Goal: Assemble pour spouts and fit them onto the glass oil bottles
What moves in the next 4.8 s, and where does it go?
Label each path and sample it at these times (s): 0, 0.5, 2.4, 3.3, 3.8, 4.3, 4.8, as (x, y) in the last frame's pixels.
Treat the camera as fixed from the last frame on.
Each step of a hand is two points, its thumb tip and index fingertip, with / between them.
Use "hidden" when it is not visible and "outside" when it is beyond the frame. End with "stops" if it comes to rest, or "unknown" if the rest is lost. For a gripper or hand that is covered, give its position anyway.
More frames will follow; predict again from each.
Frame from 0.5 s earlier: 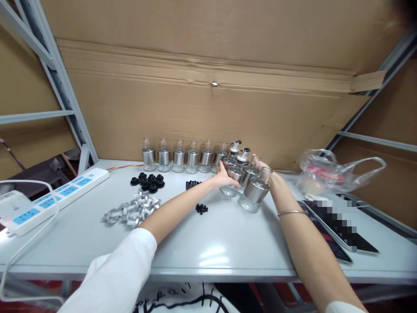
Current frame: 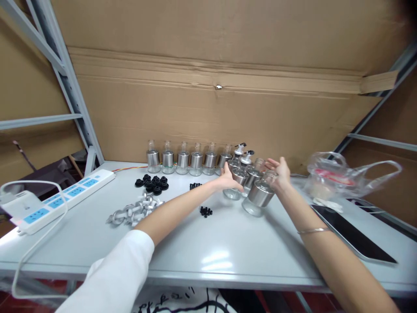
glass oil bottle with steel sleeve: (238, 177) (238, 177) (190, 244) (189, 242) (229, 186) (231, 184) (228, 186)
silver pour spout body: (246, 158) (246, 158) (203, 197) (226, 215) (267, 127) (246, 145) (249, 141)
black spout flip lever: (250, 152) (250, 152) (206, 182) (223, 194) (264, 122) (245, 139) (246, 135)
black ribbed rubber stopper: hidden hidden (192, 211) (239, 163) (259, 142) (254, 145) (250, 147)
right hand: (281, 155)/(267, 161) (269, 172)/(269, 163) (204, 198)/(190, 200) (210, 241)/(204, 217) (253, 128)/(256, 137) (236, 145)/(241, 150) (239, 144)/(244, 147)

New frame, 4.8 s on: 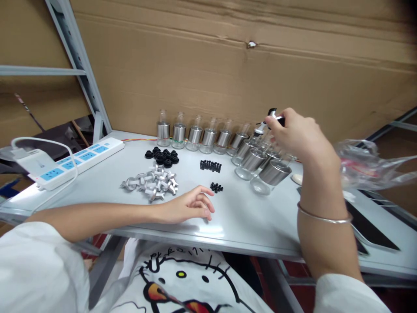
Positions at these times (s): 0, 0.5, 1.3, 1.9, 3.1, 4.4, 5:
silver pour spout body: (274, 117) (199, 193) (202, 200) (201, 207) (204, 204) (202, 200) (202, 201)
black spout flip lever: (272, 110) (193, 185) (209, 190) (206, 194) (215, 169) (222, 171) (221, 171)
black ribbed rubber stopper: (280, 122) (204, 198) (197, 206) (196, 212) (197, 209) (200, 207) hidden
left hand: (211, 214)/(213, 199) (215, 209)/(209, 218) (211, 218)/(197, 221) (211, 225)/(197, 219) (209, 221)/(195, 224) (212, 214)/(198, 225) (211, 215)/(197, 227)
right hand: (267, 118)/(271, 123) (206, 185)/(203, 191) (202, 199)/(209, 189) (204, 205)/(203, 193) (217, 165)/(214, 170) (225, 176)/(220, 170) (226, 169)/(220, 166)

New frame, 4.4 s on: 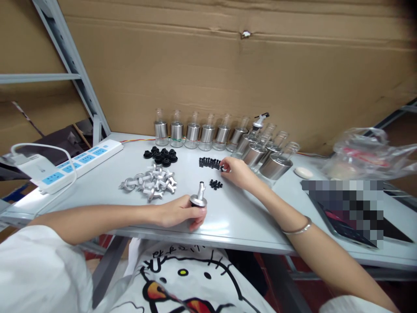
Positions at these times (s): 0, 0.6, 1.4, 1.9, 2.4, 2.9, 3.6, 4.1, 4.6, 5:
small black spout plug: (202, 183) (201, 184) (202, 184) (206, 186) (210, 191) (217, 167) (218, 180) (217, 181) hidden hidden
black ribbed rubber stopper: (197, 205) hidden hidden (191, 199) (194, 204) hidden hidden hidden (191, 200) (193, 205)
left hand: (209, 212)/(195, 223) (208, 213)/(195, 225) (210, 212)/(196, 225) (201, 211)/(194, 223) (207, 218)/(198, 228) (209, 215)/(198, 223) (208, 215)/(200, 224) (208, 214)/(200, 223) (199, 216)/(194, 231) (200, 221)/(189, 230)
right hand: (225, 173)/(219, 167) (225, 166)/(219, 163) (227, 166)/(218, 163) (215, 168)/(208, 164) (207, 183)/(213, 196) (216, 170)/(218, 170) (225, 178)/(218, 183) (224, 179)/(215, 181) (210, 187)/(200, 176) (203, 197)/(209, 205)

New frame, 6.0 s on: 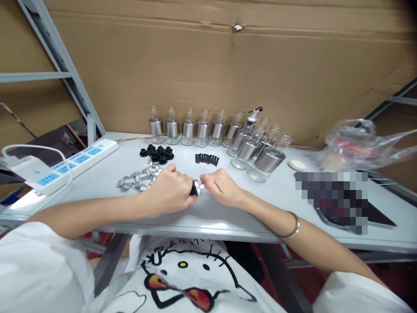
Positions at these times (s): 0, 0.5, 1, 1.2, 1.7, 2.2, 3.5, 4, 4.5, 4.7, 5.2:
silver pour spout body: (199, 187) (201, 177) (205, 177) (205, 174) (204, 178) (210, 171) (206, 161) (200, 169) (192, 185) (187, 184) (178, 185)
black ribbed rubber stopper: (194, 189) (195, 177) (198, 176) (198, 174) (195, 176) (201, 170) (162, 158) (143, 154) hidden hidden hidden
left hand: (193, 189)/(182, 191) (193, 176)/(186, 175) (191, 172)/(185, 173) (191, 176)/(188, 175) (196, 177)/(195, 174) (197, 172)/(200, 166) (164, 164)/(169, 163) (135, 157)/(136, 156) (143, 160)/(144, 162) (151, 159)/(143, 162) (157, 168)/(153, 164)
right hand: (200, 177)/(213, 189) (201, 169)/(216, 184) (200, 169)/(218, 183) (201, 162)/(217, 180) (207, 185)/(207, 182) (212, 177)/(214, 179) (210, 165)/(207, 163) (203, 173)/(201, 170) (200, 188)/(199, 189) (196, 199)/(187, 194) (194, 203)/(179, 189)

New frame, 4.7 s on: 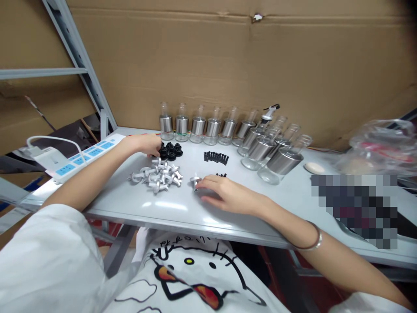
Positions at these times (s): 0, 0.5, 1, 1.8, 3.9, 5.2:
glass oil bottle with steel sleeve and pour spout: (253, 139) (253, 139) (253, 139) (253, 139) (253, 139) (263, 108)
silver pour spout body: (196, 181) (186, 181) (185, 181) hidden hidden hidden
left hand: (160, 155)/(152, 157) (166, 163)/(162, 160) (185, 189)/(191, 172) (183, 188)/(182, 183) (211, 243)/(235, 230) (221, 249)/(231, 209)
right hand: (204, 197)/(196, 191) (203, 201)/(188, 186) (202, 202)/(187, 186) (209, 192)/(192, 191) unknown

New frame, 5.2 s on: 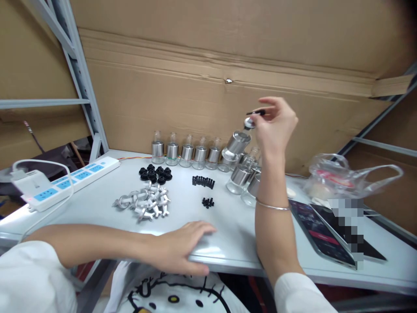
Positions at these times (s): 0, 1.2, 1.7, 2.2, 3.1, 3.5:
glass oil bottle with steel sleeve and pour spout: (237, 144) (197, 221) (196, 226) (197, 224) (197, 231) (198, 228)
left hand: (207, 280)/(218, 234) (204, 251)/(204, 228) (206, 254)/(205, 233) (206, 252)/(207, 227) unknown
right hand: (253, 117)/(257, 103) (205, 194)/(198, 182) (209, 195)/(198, 191) (205, 195)/(198, 186) (213, 189)/(201, 187) (217, 176)/(203, 182)

